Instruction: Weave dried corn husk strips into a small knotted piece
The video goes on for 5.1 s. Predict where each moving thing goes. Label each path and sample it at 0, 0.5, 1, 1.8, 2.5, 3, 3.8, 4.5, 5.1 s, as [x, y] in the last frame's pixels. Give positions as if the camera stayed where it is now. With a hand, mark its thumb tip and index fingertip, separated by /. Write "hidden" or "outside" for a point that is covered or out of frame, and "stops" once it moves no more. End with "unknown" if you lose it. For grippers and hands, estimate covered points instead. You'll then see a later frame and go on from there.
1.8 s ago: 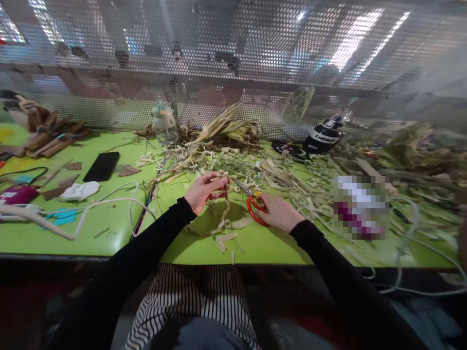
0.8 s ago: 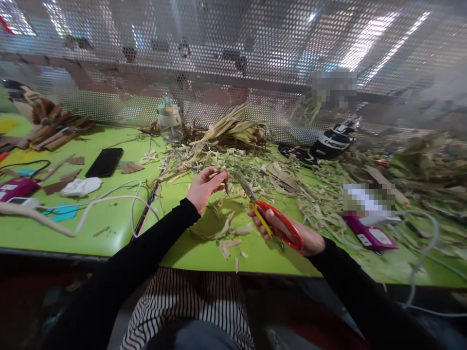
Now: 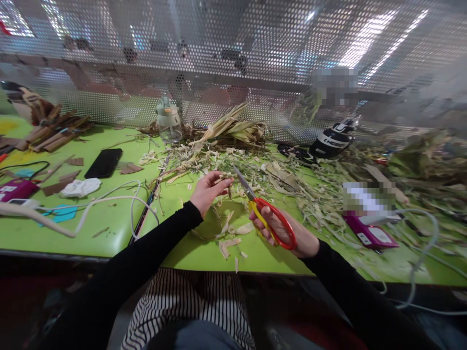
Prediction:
red and yellow handled scissors: [258, 203] [269, 219] [259, 225] [258, 223] [259, 223] [257, 221] [273, 197] [278, 200] [292, 185]
small knotted corn husk piece: [228, 184] [226, 182] [225, 181] [225, 180] [225, 180] [225, 180] [219, 181] [231, 194] [225, 179]
left hand: [234, 179]/[225, 178] [233, 178]/[224, 177] [235, 182]/[230, 176] [235, 182]/[229, 177] [237, 183]/[230, 178] [236, 183]/[230, 178] [224, 174]/[216, 172] [239, 184]/[230, 180] [230, 175]/[225, 172]
right hand: [259, 204]/[251, 217] [278, 225]/[256, 227] [261, 231]/[251, 237] [258, 233]/[252, 236] [259, 233]/[251, 235] [254, 231]/[251, 234] [273, 202]/[282, 204] [288, 215]/[286, 212] [278, 198]/[278, 198]

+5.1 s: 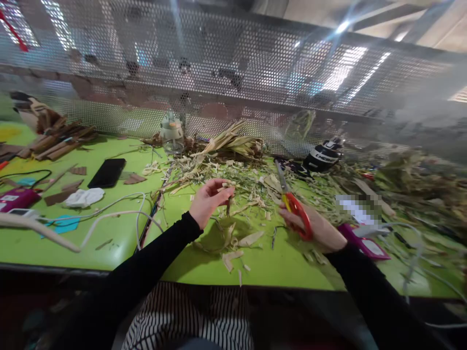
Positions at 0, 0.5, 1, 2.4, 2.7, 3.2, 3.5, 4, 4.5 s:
red and yellow handled scissors: [290, 199] [261, 225] [261, 227] [265, 243] stops
left hand: [234, 189]/[228, 186] [234, 190]/[228, 185] [234, 191]/[228, 187] [234, 193]/[230, 188] [235, 196]/[233, 189] [236, 196]/[234, 192] stops
right hand: [277, 212]/[277, 211] [262, 230]/[249, 231] [258, 230]/[251, 234] [274, 252]/[256, 253] [274, 250]/[255, 252] [276, 248]/[256, 252] [270, 248]/[258, 252] [258, 249]/[261, 254] [261, 246]/[262, 255]

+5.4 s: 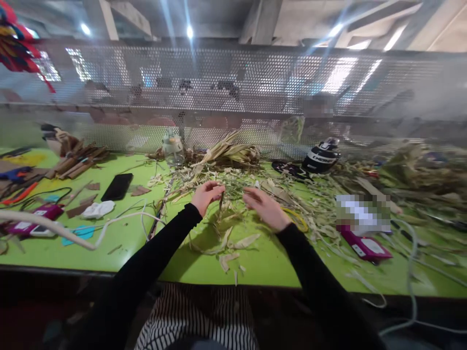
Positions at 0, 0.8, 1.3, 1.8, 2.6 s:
small knotted corn husk piece: [222, 195] [224, 188] [216, 187] [208, 183] hidden
left hand: [227, 188]/[219, 185] [228, 181]/[225, 180] [221, 180]/[213, 180] [208, 175]/[207, 174] [231, 207]/[236, 207]
right hand: [244, 197]/[242, 193] [221, 188]/[221, 187] [230, 184]/[229, 183] [222, 192]/[222, 194] [252, 155]/[254, 157]

